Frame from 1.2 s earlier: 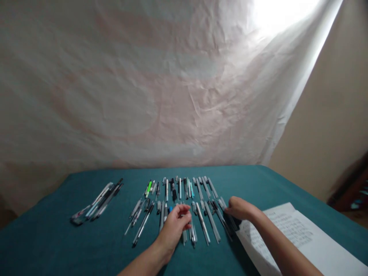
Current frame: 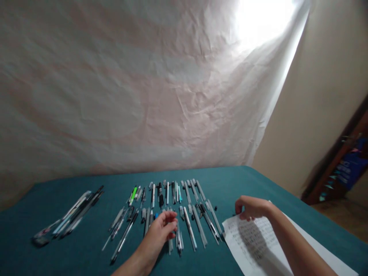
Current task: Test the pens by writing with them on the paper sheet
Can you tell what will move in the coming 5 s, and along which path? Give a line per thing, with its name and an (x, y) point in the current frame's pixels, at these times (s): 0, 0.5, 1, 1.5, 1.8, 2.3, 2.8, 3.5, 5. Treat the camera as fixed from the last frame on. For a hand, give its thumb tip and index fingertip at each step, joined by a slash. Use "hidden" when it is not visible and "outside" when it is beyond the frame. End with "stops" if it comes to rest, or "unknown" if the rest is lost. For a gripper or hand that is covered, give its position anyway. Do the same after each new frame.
handwritten paper sheet: (273, 245) (267, 230) (268, 226) (248, 232) stops
pen with black grip: hidden hidden hidden (83, 210) (86, 207) (111, 189) (167, 225) (166, 235) (168, 239)
clear pen cap with black clip: hidden hidden hidden hidden hidden (121, 180) (182, 217) (178, 220) (184, 211)
left hand: (177, 221)/(177, 215) (177, 220)/(178, 216) (174, 216)/(176, 212) (104, 201)/(106, 195) (98, 206)/(94, 205) (116, 190)/(117, 189) (176, 224)/(180, 225) (180, 225)/(182, 235) (178, 219)/(184, 227)
right hand: (245, 218)/(238, 216) (242, 200)/(236, 201) (235, 197)/(230, 193) (173, 241)/(167, 243) (169, 257)/(160, 259) (170, 257)/(162, 257) (184, 213)/(182, 215) (180, 218)/(178, 223) (189, 204)/(185, 207)

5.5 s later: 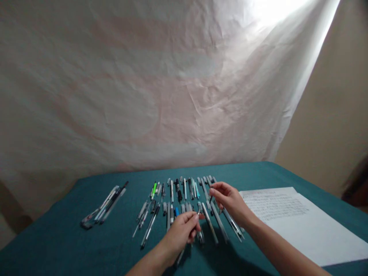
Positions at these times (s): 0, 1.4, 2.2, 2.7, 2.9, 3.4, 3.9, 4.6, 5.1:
pen with black grip: (189, 238) (182, 227) (184, 227) (197, 228) (197, 222) (201, 225) (206, 227) stops
clear pen cap with black clip: (211, 195) (217, 179) stops
left hand: (200, 214)/(204, 220) (191, 204)/(196, 206) (192, 206)/(197, 208) (188, 201)/(194, 205) (187, 201)/(193, 202) (189, 203)/(195, 201) (189, 205)/(193, 203) (191, 207)/(193, 207) (182, 200)/(185, 197)
right hand: (212, 190)/(210, 188) (212, 241)/(203, 245) (217, 274)/outside (207, 248)/(204, 254) (207, 233)/(202, 248) (207, 236)/(204, 252) (210, 228)/(206, 244) (209, 230)/(211, 236) (210, 227)/(212, 240)

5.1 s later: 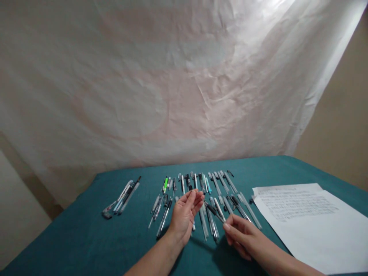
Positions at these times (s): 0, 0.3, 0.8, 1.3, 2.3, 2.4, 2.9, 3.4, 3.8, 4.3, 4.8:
pen with black grip: (224, 221) (226, 223) (226, 230) (214, 223) (209, 225) (209, 226) (209, 226) (207, 224) (205, 223) (198, 201) (203, 198)
left hand: (195, 194)/(198, 191) (211, 208)/(216, 206) (214, 209)/(221, 207) (208, 204)/(213, 204) (208, 204)/(208, 205) (208, 205)/(206, 206) (209, 207)/(207, 208) (208, 207)/(206, 207) (206, 205)/(204, 205) (195, 197)/(189, 193) (193, 197)/(188, 193)
right hand: (226, 222)/(228, 235) (225, 220)/(228, 235) (219, 216)/(208, 209) (225, 180)/(222, 178) (215, 180)/(214, 188) (211, 189)/(210, 198) (209, 190)/(207, 196) (229, 161)/(228, 162) (230, 170)/(231, 170) (210, 186)/(212, 191) (203, 198)/(204, 199)

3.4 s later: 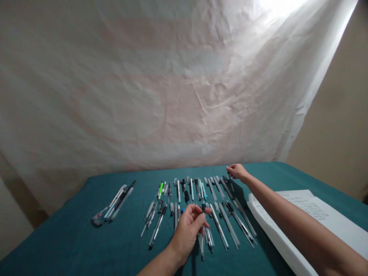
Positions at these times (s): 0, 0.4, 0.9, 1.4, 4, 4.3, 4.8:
pen with black grip: (203, 232) (202, 231) (195, 208) (200, 205) (232, 188) stops
clear pen cap with black clip: (228, 172) (227, 178) (224, 181) stops
frosted gray pen barrel: (122, 204) (122, 204) (122, 204) (122, 204) (128, 199) (168, 194) (175, 204)
frosted pen cap: (131, 190) (131, 190) (131, 190) (131, 190) (138, 188) (179, 183) (185, 192)
left hand: (204, 214)/(201, 214) (202, 212)/(200, 212) (191, 203)/(185, 199) (189, 203)/(184, 199) (136, 192)/(136, 191) (177, 189)/(179, 188) (188, 196)/(192, 202)
right hand: (225, 167)/(225, 168) (227, 176)/(227, 175) (206, 192)/(208, 197) (199, 205)/(200, 205) outside (186, 185)/(184, 185) (187, 191)/(184, 195)

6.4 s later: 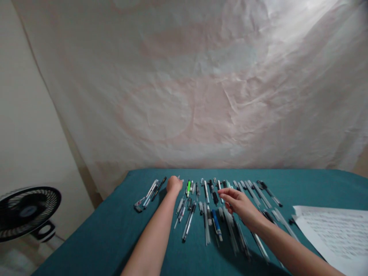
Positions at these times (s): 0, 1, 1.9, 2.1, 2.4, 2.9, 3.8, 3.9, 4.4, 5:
frosted gray pen barrel: (174, 186) (207, 196) (211, 183) (210, 183) (211, 184) (211, 184) (210, 185) (210, 184) (210, 187) (208, 187)
frosted pen cap: (178, 178) (185, 183) stops
left hand: (182, 181)/(180, 179) (201, 176)/(207, 177) (203, 178)/(203, 176) (202, 177)/(202, 178) (202, 178)/(201, 180) (203, 179)/(201, 180) (203, 180)/(201, 181) (202, 179)/(201, 181) (203, 181)/(201, 182) (199, 180)/(198, 182)
right hand: (222, 195)/(219, 194) (212, 206)/(210, 216) (225, 188)/(227, 203) (226, 188)/(228, 201) (228, 187)/(226, 200) (225, 191)/(228, 200) (226, 191)/(226, 202) (225, 193)/(226, 200) (226, 192)/(224, 202) (224, 198)/(227, 204)

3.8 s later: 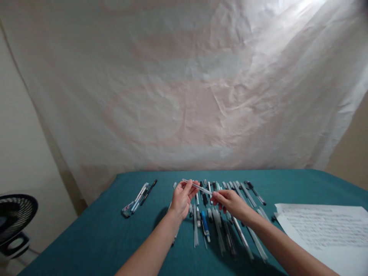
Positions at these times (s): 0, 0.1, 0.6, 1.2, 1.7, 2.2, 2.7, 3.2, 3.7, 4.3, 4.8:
frosted gray pen barrel: (198, 187) (198, 186) (198, 188) (196, 189) (167, 192) (171, 193) stops
thin pen ink refill: hidden hidden hidden hidden (206, 190) (203, 190) (202, 185) (190, 182) (205, 199) (204, 202) (166, 196)
left hand: (191, 182)/(190, 183) (191, 182)/(190, 183) (191, 183)/(190, 184) (188, 182)/(187, 184) (167, 181)/(167, 180) (174, 185)/(172, 183) (188, 182)/(190, 184) (193, 181)/(195, 183) (211, 196)/(212, 198) (204, 193)/(205, 198) (167, 190)/(166, 189)
right hand: (213, 192)/(213, 203) (212, 195)/(214, 201) (213, 193)/(212, 203) (212, 199)/(214, 205) (216, 197)/(219, 202) (215, 197)/(218, 203) (213, 194)/(216, 201) (211, 196)/(210, 200) (211, 197)/(207, 194) (211, 197)/(207, 194) (211, 198)/(208, 198)

